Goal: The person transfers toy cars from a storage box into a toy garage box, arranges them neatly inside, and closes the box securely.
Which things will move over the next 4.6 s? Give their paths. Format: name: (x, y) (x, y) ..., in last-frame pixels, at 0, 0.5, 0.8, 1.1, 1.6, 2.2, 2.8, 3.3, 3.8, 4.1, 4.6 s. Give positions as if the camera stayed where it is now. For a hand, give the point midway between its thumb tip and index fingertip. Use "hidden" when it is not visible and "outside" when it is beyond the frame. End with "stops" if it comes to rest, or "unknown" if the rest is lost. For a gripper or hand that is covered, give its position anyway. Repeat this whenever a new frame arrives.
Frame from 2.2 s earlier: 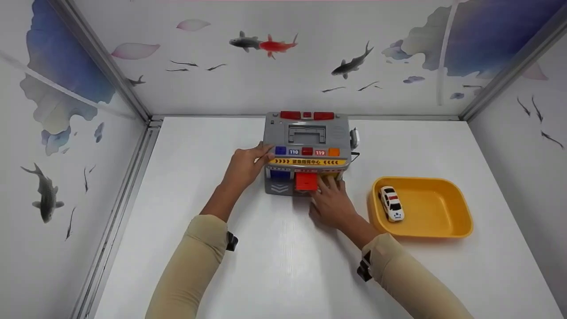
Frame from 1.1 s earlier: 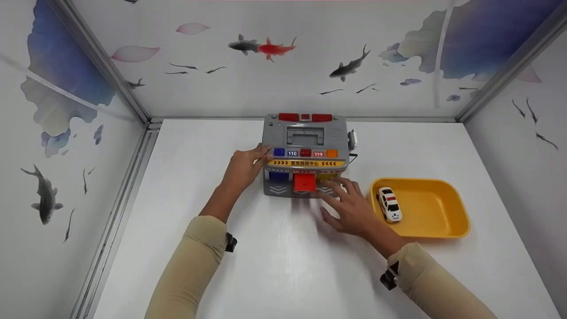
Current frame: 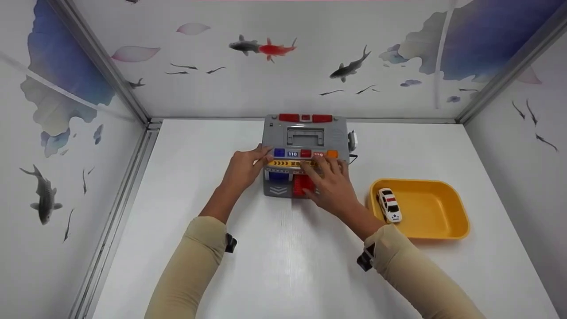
right hand: (306, 177) (306, 177) (306, 176) (306, 174) (306, 173) (308, 169) (308, 171) (303, 174) (280, 174) stops

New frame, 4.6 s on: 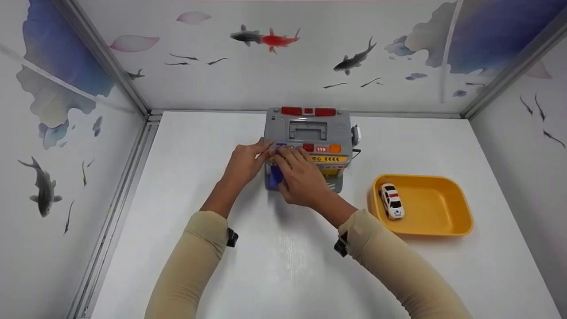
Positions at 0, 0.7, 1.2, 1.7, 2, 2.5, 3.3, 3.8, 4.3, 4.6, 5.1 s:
white toy police car: (392, 201) (392, 201) (392, 201) (392, 201) (392, 201) (392, 201) (393, 203) (393, 203) (396, 202) (399, 197) (375, 198)
right hand: (281, 168) (285, 177) (310, 194) (344, 193) (365, 192) (387, 200) (386, 207) (388, 209) (390, 207) (392, 202) (368, 204)

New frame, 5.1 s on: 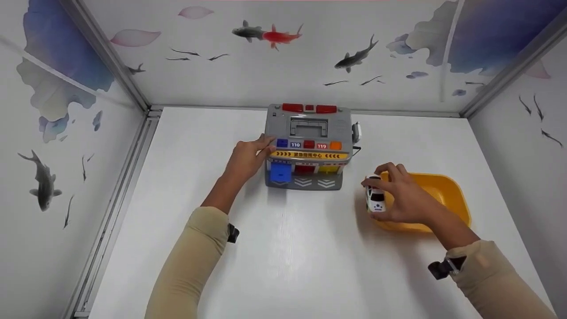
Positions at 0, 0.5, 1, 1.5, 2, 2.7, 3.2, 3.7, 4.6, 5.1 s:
white toy police car: (375, 195) (346, 201) (324, 204) (308, 205) (292, 206) (280, 199) (278, 195) (279, 190) (280, 184) hidden
right hand: (368, 201) (340, 207) (320, 210) (302, 212) (287, 213) (276, 206) (279, 198) (281, 192) (288, 185) (290, 190)

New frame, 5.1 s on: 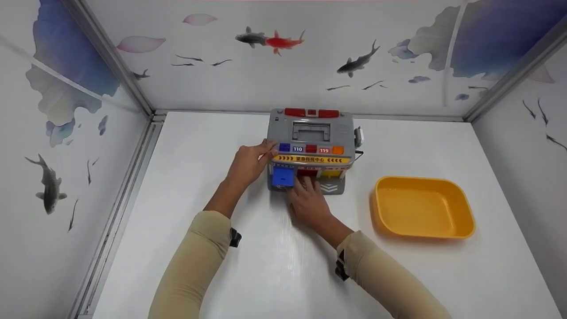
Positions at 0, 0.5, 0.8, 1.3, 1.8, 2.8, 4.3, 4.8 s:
right hand: (293, 194) (291, 196) (293, 193) (292, 192) (294, 194) (288, 173) (288, 166) (289, 166)

